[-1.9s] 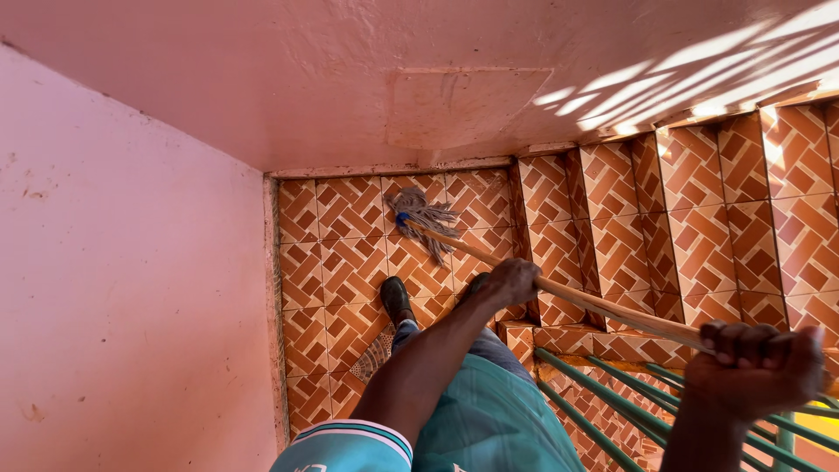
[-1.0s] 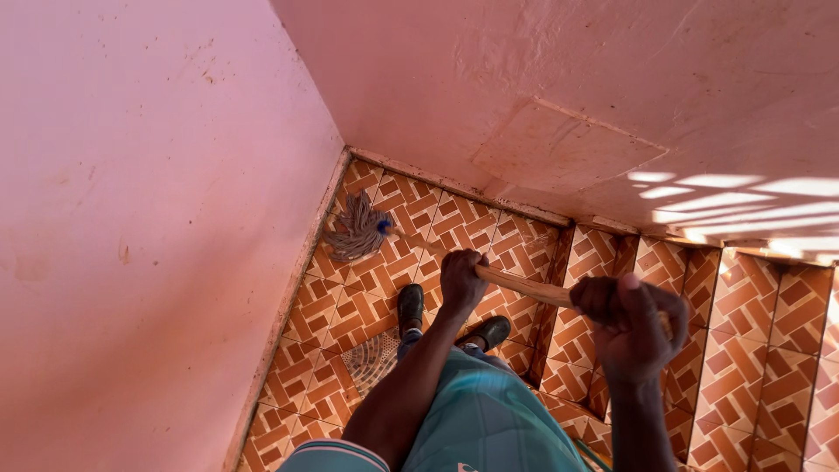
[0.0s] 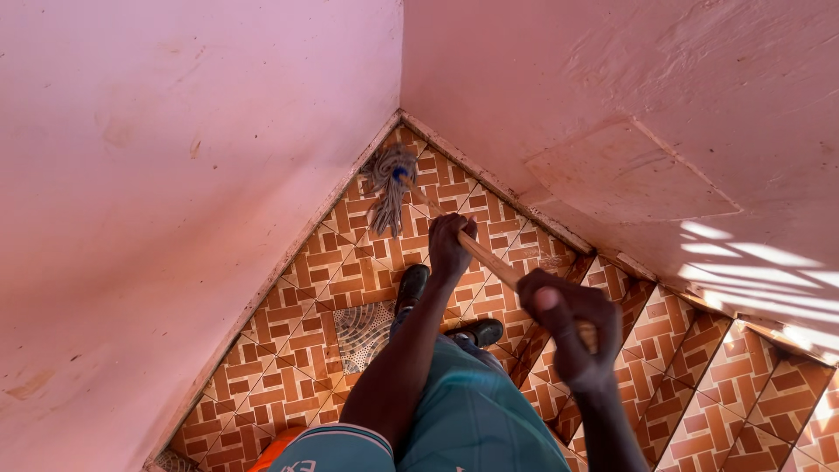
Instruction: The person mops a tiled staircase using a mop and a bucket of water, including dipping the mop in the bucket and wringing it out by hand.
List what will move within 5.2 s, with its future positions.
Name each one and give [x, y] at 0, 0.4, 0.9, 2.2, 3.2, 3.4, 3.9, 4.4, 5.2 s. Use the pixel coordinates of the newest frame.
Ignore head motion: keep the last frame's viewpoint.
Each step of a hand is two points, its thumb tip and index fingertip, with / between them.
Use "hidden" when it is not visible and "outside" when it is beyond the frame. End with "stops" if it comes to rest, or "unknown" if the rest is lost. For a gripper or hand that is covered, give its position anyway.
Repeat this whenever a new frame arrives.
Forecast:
wooden-handled string mop: [438, 214] [474, 209] [526, 258] [664, 298] [522, 247] [536, 250] [641, 291] [585, 266] [600, 263]
left hand: [474, 218]/[466, 234] [511, 225]/[503, 243] [579, 289]/[564, 296] [663, 338]/[633, 340] [527, 281]/[519, 281] [538, 280]/[524, 285] [639, 337]/[622, 336] [602, 324]/[589, 319] [608, 302]/[585, 304]
right hand: [558, 290]/[553, 330] [548, 301]/[549, 336] [838, 340]/[802, 388] [831, 402]/[793, 437] [727, 380]/[696, 403] [737, 376]/[710, 408] [821, 410]/[783, 436] outside outside/[792, 453]

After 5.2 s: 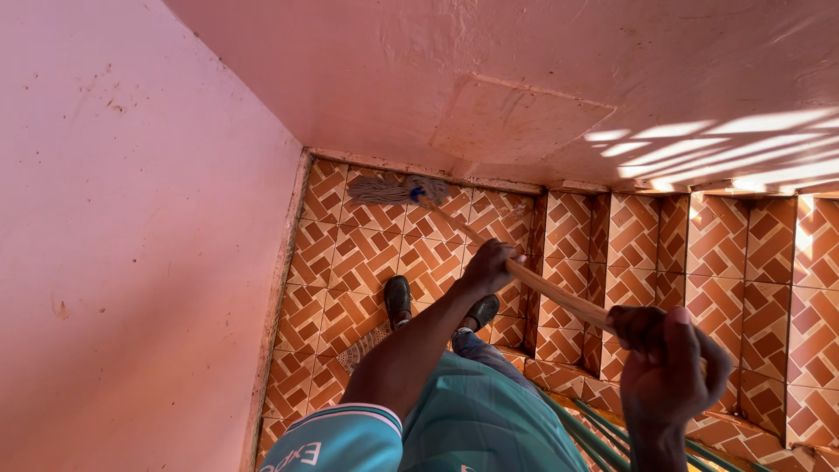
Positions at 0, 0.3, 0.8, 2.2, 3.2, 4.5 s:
wooden-handled string mop: [476, 237] [527, 247] [517, 245] [581, 253] [353, 261] [277, 332]
left hand: [522, 258]/[505, 269] [570, 279]/[550, 285] [563, 289]/[554, 283] [620, 296]/[609, 295] [418, 259]/[413, 260] [346, 280]/[339, 275]
right hand: [688, 317]/[657, 365] [700, 332]/[658, 379] [792, 360]/[752, 397] outside/[811, 393] [551, 247]/[546, 281] [363, 215]/[398, 237]

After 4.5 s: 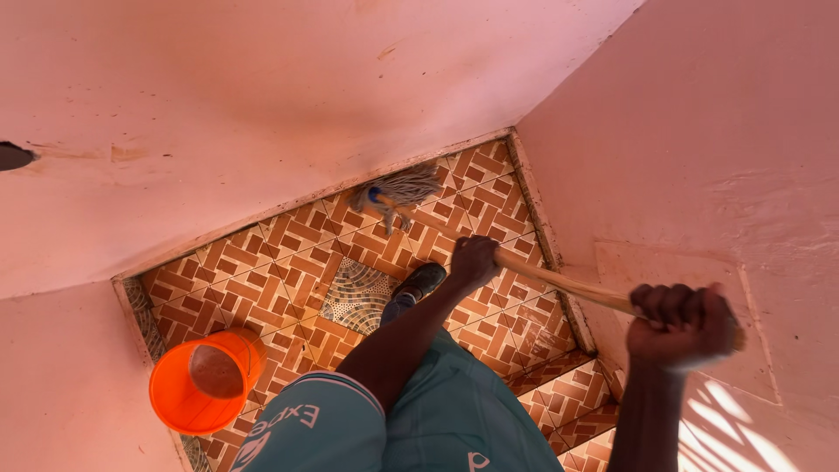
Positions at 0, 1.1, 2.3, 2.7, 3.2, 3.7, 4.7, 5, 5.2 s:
wooden-handled string mop: [451, 235] [515, 214] [447, 243] [527, 202] [442, 231] [445, 251] [500, 289] [566, 338] [586, 383]
left hand: [497, 256]/[497, 247] [559, 247]/[560, 242] [489, 257]/[491, 249] [556, 240]/[549, 233] [488, 252]/[487, 239] [487, 274]/[486, 267] [513, 342]/[509, 337] [536, 392]/[539, 387] [534, 420]/[539, 414]
right hand: [715, 294]/[701, 330] [774, 307]/[741, 352] [684, 271]/[673, 312] [631, 281]/[623, 306] [697, 254]/[673, 294] [698, 287]/[689, 326] [777, 457]/outside outside outside

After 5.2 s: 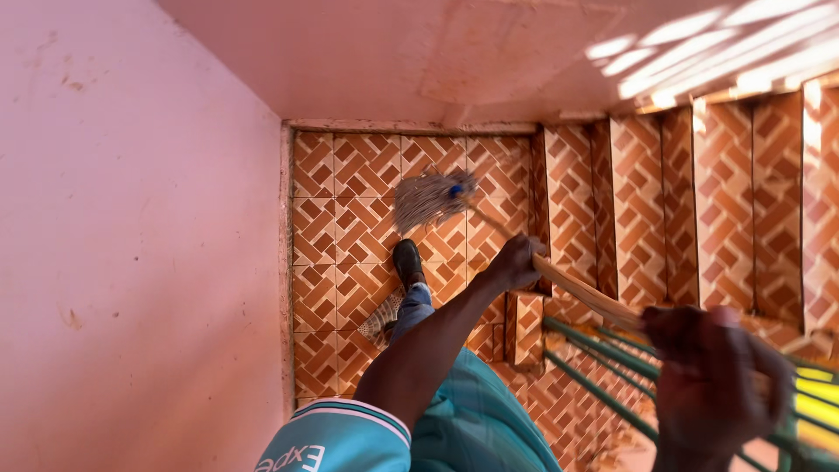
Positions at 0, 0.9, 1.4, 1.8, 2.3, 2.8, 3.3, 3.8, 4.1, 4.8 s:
wooden-handled string mop: [505, 233] [573, 377] [593, 332] [550, 399] outside outside outside outside outside outside
left hand: [540, 269]/[537, 261] [559, 412]/[558, 409] [558, 377]/[550, 371] [498, 447]/[500, 441] outside outside outside outside outside outside
right hand: [722, 327]/[696, 351] outside outside outside outside outside outside outside outside outside

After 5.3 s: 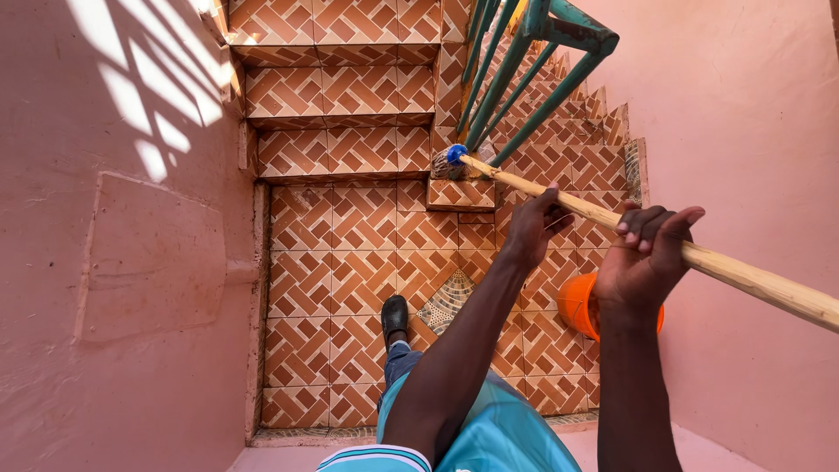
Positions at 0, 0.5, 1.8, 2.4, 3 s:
wooden-handled string mop: [537, 191] [493, 173] [464, 170] [442, 178] [431, 187]
left hand: [553, 188]/[570, 199] [515, 174]/[528, 181] [487, 170]/[497, 172] [465, 178]/[471, 179] [446, 193]/[458, 198]
right hand: [705, 215]/[657, 250] [621, 175]/[591, 218] [558, 180]/[537, 216] [508, 202]/[501, 217] [542, 214]/[528, 234]

